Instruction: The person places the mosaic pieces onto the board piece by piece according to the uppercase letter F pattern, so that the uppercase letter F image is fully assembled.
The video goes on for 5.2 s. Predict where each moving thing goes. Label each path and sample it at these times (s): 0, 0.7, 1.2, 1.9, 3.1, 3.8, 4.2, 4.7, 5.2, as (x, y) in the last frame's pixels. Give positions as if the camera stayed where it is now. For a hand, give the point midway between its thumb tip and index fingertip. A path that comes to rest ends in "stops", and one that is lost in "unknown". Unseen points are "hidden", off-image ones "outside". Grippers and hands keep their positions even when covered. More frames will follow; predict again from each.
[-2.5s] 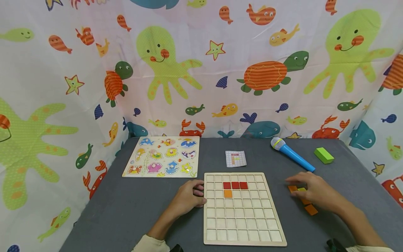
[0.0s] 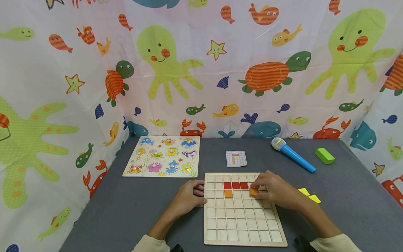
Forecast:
orange square mosaic tile: (254, 192) (239, 195) (233, 197) (229, 202) stops
right hand: (252, 191) (238, 194) (233, 196) (229, 200) (252, 196) (285, 198) (300, 199) (308, 204) (309, 206)

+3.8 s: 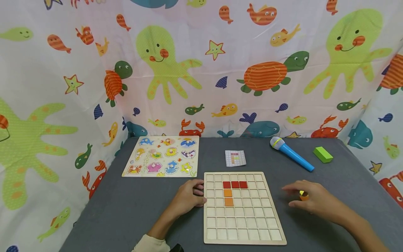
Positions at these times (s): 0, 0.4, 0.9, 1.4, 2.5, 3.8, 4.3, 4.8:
orange square mosaic tile: (311, 208) (311, 208) (311, 208) (311, 211) (303, 205) (252, 201) (242, 203) (234, 207)
right hand: (284, 197) (299, 198) (306, 202) (308, 204) (300, 203) (250, 200) (240, 203) (233, 207)

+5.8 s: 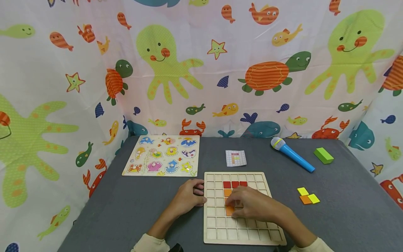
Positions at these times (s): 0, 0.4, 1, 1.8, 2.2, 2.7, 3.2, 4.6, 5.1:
orange square mosaic tile: (305, 200) (305, 200) (305, 200) (305, 200) (305, 200) (305, 200) (305, 200) (307, 204) (297, 202)
right hand: (229, 210) (234, 207) (252, 199) (283, 199) (296, 198) (303, 199) (304, 199) (305, 201) (294, 202)

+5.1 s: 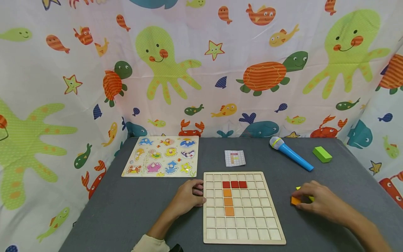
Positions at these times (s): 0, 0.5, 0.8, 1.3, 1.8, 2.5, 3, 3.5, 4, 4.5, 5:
orange square mosaic tile: (295, 201) (277, 200) (267, 200) (253, 201) (242, 205) (233, 216) (230, 219) stops
right hand: (293, 201) (274, 199) (263, 200) (251, 200) (241, 206) (230, 216) (229, 220) (229, 221) (236, 214) (256, 202) (278, 194)

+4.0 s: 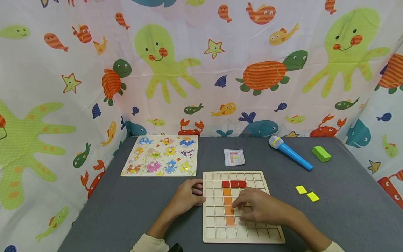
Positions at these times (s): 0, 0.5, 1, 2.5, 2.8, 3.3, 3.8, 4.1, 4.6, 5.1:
yellow square mosaic tile: (301, 189) (301, 189) (301, 189) (301, 191) (300, 191) (283, 192) (264, 192) (254, 194) (245, 195) (238, 199)
right hand: (236, 213) (256, 201) (278, 193) (299, 188) (299, 190) (281, 192) (261, 192) (253, 192) (244, 195) (238, 198)

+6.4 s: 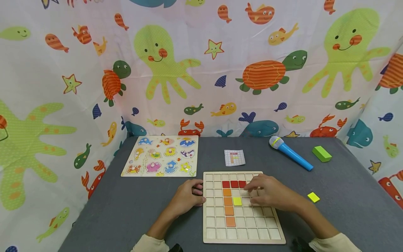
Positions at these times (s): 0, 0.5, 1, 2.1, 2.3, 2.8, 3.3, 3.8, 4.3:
yellow square mosaic tile: (314, 197) (314, 197) (314, 197) (314, 197) (314, 199) (311, 199) (288, 195) (268, 195) (254, 197)
right hand: (247, 194) (268, 191) (291, 192) (309, 195) (310, 196) (308, 196) (286, 196) (265, 195) (252, 196)

